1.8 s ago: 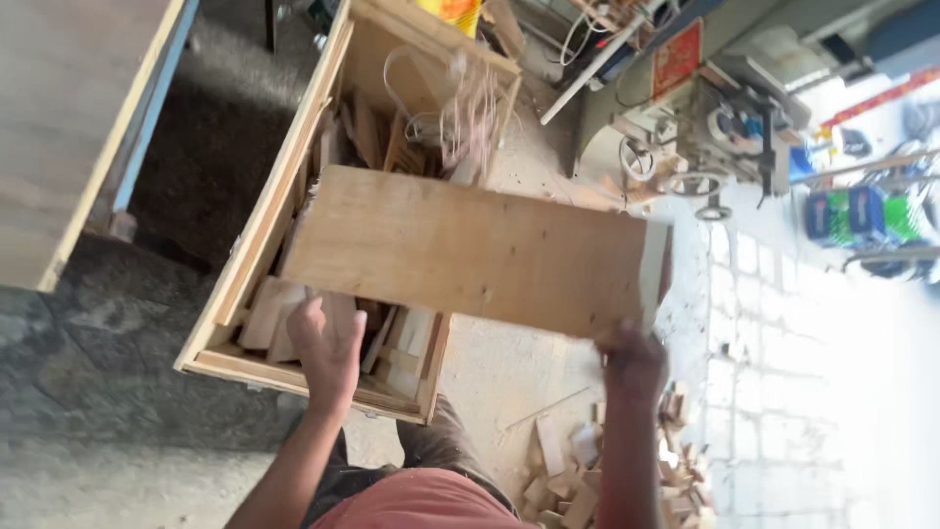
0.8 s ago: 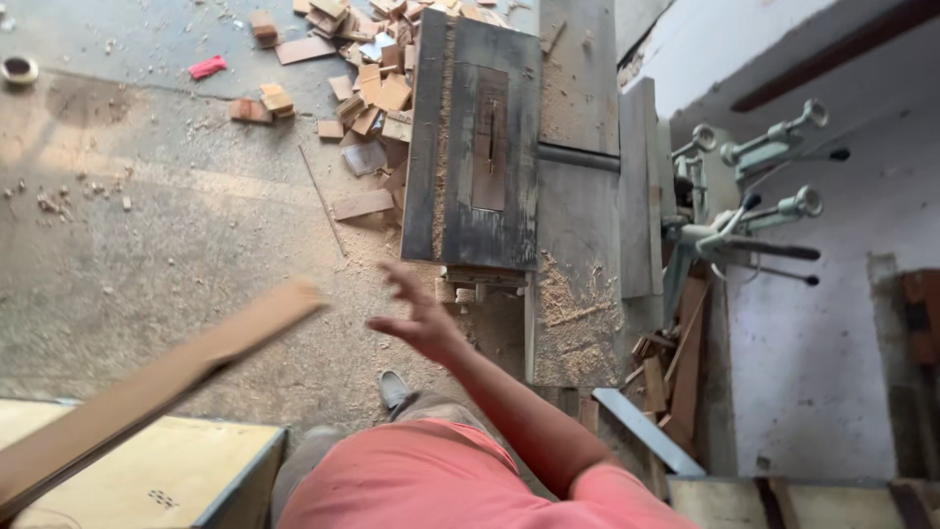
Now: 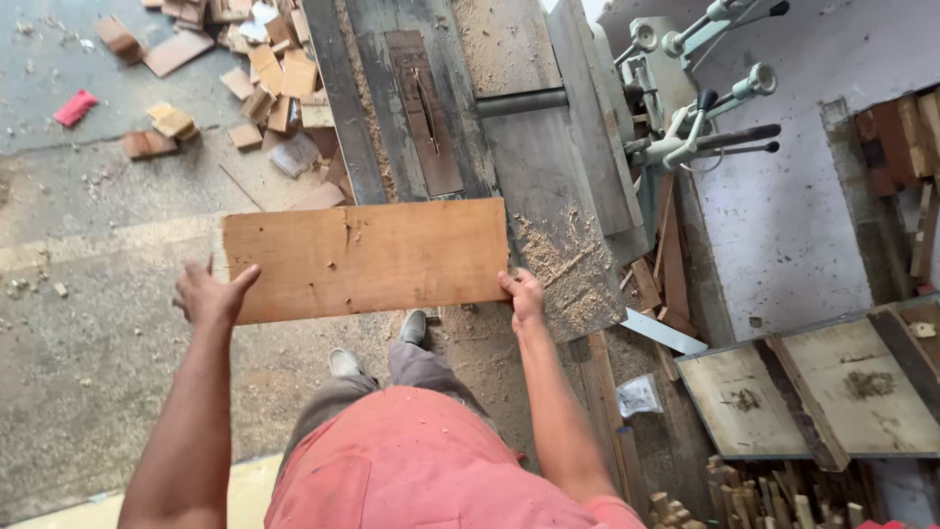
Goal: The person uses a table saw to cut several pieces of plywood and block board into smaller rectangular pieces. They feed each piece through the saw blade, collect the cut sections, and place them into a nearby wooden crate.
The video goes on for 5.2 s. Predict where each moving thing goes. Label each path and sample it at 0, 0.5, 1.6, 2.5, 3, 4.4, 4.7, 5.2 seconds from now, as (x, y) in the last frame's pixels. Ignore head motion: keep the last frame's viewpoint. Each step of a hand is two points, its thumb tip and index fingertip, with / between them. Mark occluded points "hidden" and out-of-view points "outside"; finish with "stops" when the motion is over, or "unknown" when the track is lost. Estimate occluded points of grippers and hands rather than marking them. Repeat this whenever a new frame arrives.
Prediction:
brown plywood board with black lettering: (364, 260) (369, 261) (353, 243) (349, 231) (334, 192) (319, 212) (330, 239) (372, 221)
left hand: (271, 264)/(198, 249) (256, 278)/(235, 278) (224, 228)/(211, 222) (242, 224)/(205, 218) (226, 179)/(192, 176) (217, 208)/(191, 196) (237, 243)/(213, 236) (288, 214)/(263, 216)
right hand: (497, 263)/(499, 265) (496, 245)/(515, 226) (492, 192)/(504, 192) (498, 256)/(487, 220) (488, 217)/(478, 184) (501, 78)/(504, 48) (475, 245)/(475, 218) (479, 251)/(474, 218)

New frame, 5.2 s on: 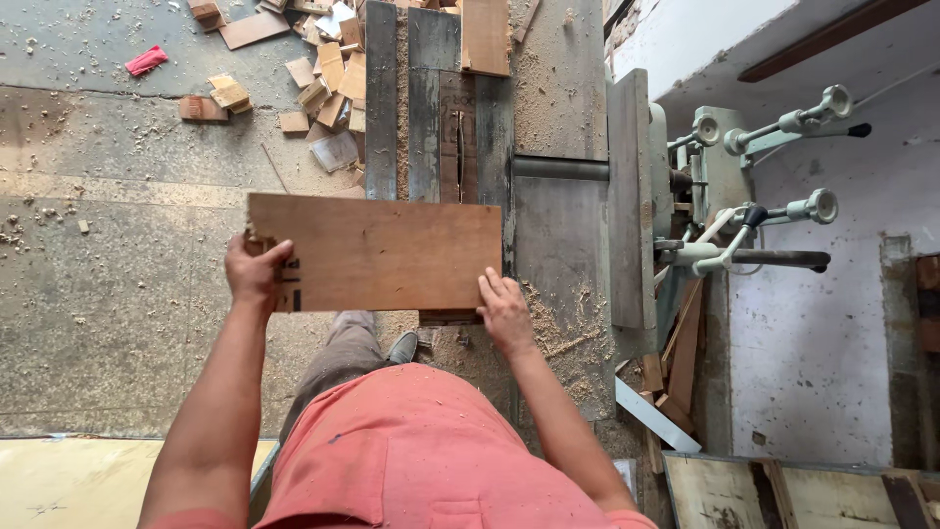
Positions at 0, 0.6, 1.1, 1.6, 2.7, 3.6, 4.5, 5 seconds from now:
brown plywood board with black lettering: (378, 254) (383, 217) (383, 167) (350, 110) (394, 284) (409, 272) (425, 240) (422, 196)
small rectangular plywood piece: hidden hidden hidden (488, 123) (494, 56) stops
left hand: (293, 232)/(269, 228) (303, 188)/(277, 175) (301, 134)/(275, 126) (288, 82)/(259, 74) (299, 274)/(292, 237) (348, 249)/(321, 237) (369, 227)/(340, 213) (368, 179)/(340, 169)
right hand: (479, 307)/(482, 273) (482, 275)/(487, 241) (483, 227)/(488, 194) (494, 162)/(488, 127) (519, 309)/(523, 297) (473, 324)/(485, 280) (498, 299)/(502, 256) (494, 254)/(499, 216)

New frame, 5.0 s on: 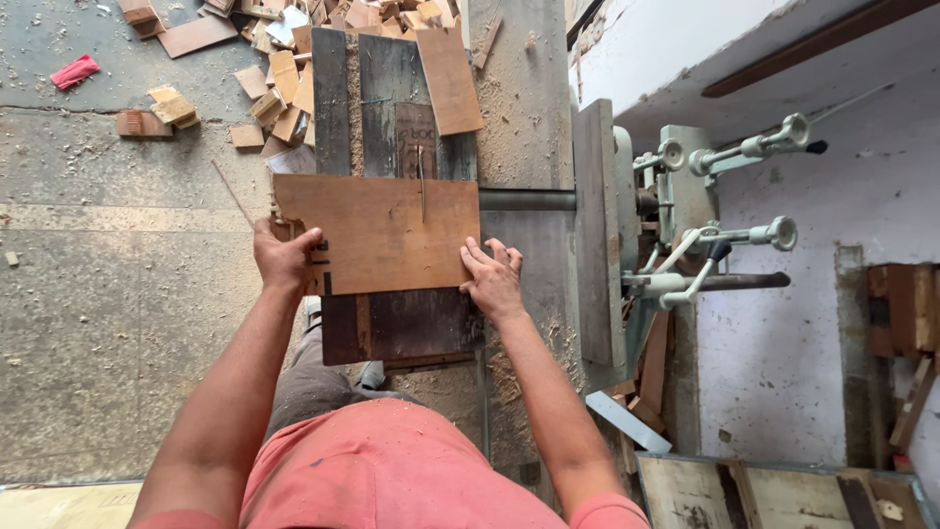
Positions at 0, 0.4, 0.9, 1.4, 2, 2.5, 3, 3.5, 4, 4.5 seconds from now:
brown plywood board with black lettering: (382, 234) (383, 186) (325, 159) (297, 262) (405, 297) (408, 287) (408, 274) (405, 249) (403, 209) (376, 161)
left hand: (321, 222)/(289, 211) (319, 174)/(285, 158) (282, 147)/(254, 135) (249, 265)/(225, 253) (378, 312)/(336, 257) (378, 338)/(386, 299) (380, 338)/(385, 291) (378, 312)/(384, 265) (376, 268)/(383, 222) (373, 222)/(378, 177)
right hand: (461, 287)/(465, 247) (464, 245)/(465, 204) (468, 189)/(464, 148) (515, 102)/(521, 81) (443, 355)/(451, 321) (453, 343)/(454, 305) (458, 328)/(457, 292) (456, 305)/(456, 268) (453, 264)/(457, 224) (458, 223)/(457, 186)

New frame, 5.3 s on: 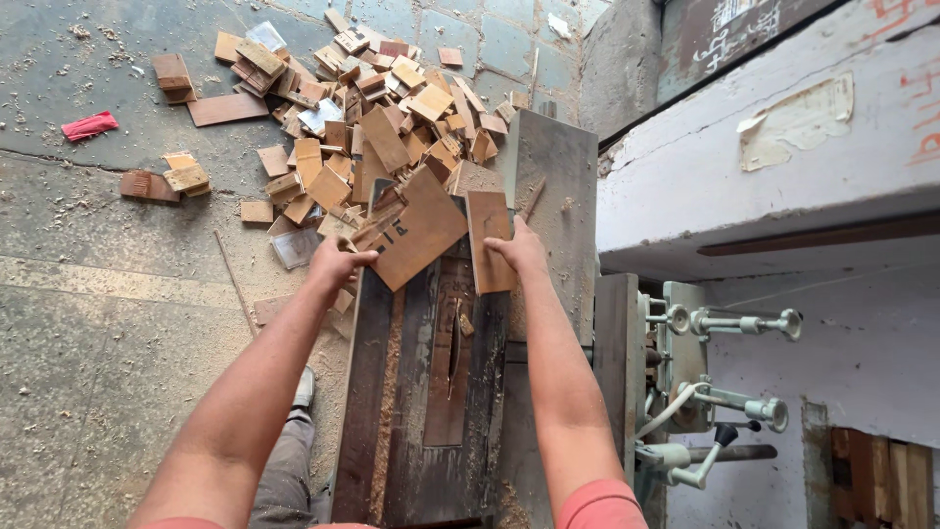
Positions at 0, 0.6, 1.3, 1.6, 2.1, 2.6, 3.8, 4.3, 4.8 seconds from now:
brown plywood board with black lettering: (411, 228) (367, 186) (294, 336) (398, 477) (438, 466) (438, 431) (436, 250) hidden hidden
small rectangular plywood piece: (491, 241) (493, 242) (571, 280) (578, 514) (553, 520) (547, 522) (547, 522) (547, 522) outside
left hand: (382, 251)/(356, 237) (317, 219)/(309, 209) (217, 362)/(222, 342) (346, 473)/(347, 457) (397, 482)/(392, 437) (393, 473)/(404, 430) (422, 286)/(432, 242) (268, 277)/(250, 237) outside
right hand: (486, 241)/(513, 217) (483, 242)/(509, 225) (585, 284)/(600, 277) (589, 521)/(603, 517) (537, 514)/(556, 498) (458, 470)/(464, 438) (483, 296)/(486, 267) (594, 341)/(611, 322) outside

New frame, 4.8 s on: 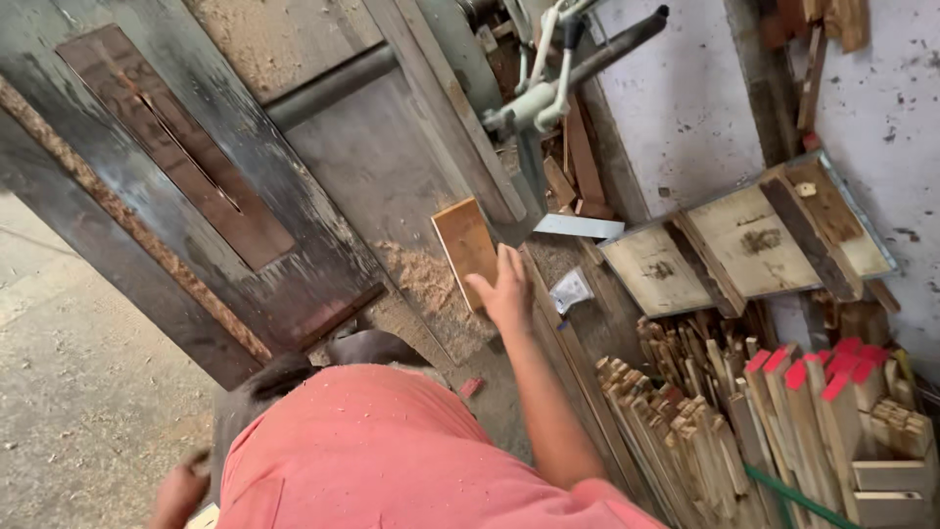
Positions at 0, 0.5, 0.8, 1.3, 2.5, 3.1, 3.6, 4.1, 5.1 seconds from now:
small rectangular plywood piece: (468, 250) (442, 263) (331, 293) (299, 263) (128, 146) hidden hidden hidden hidden
left hand: (234, 450)/(219, 426) (220, 412)/(197, 384) (286, 382)/(254, 350) (274, 317)/(235, 258) (144, 197)/(65, 124) outside (248, 513)/(214, 518) outside outside
right hand: (473, 277)/(504, 248) (457, 314)/(455, 253) (384, 299)/(344, 258) (353, 264)/(323, 215) (259, 137)/(213, 70) outside (146, 498)/(73, 516) outside outside

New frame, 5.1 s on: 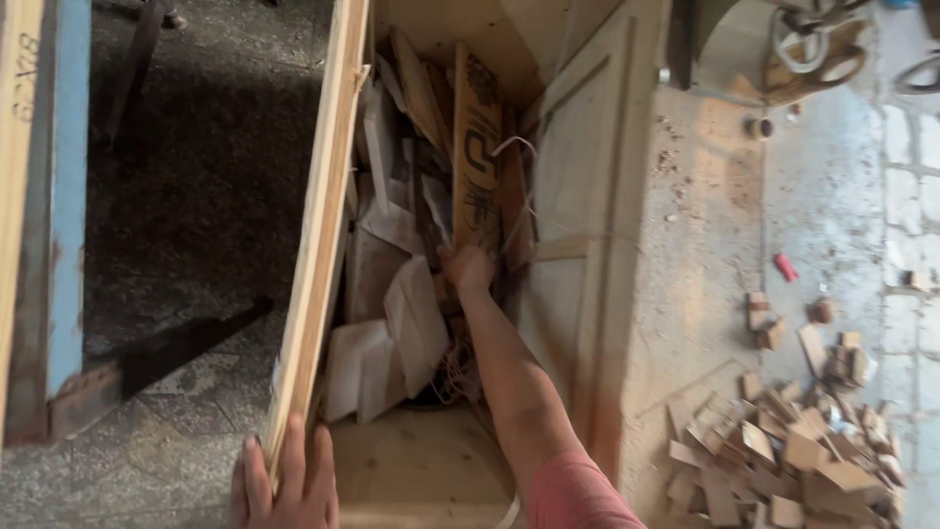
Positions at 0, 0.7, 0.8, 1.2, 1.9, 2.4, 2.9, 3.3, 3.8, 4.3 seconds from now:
plywood board with dark stain: (476, 147) (494, 170) (517, 169) hidden outside outside outside outside outside outside
left hand: (330, 468)/(324, 425) (336, 474)/(333, 422) (337, 478)/(332, 424) (371, 493)/(367, 447) outside outside outside outside outside outside
right hand: (434, 240)/(485, 220) (529, 266)/(540, 247) (574, 304)/(578, 279) outside outside outside outside outside outside outside

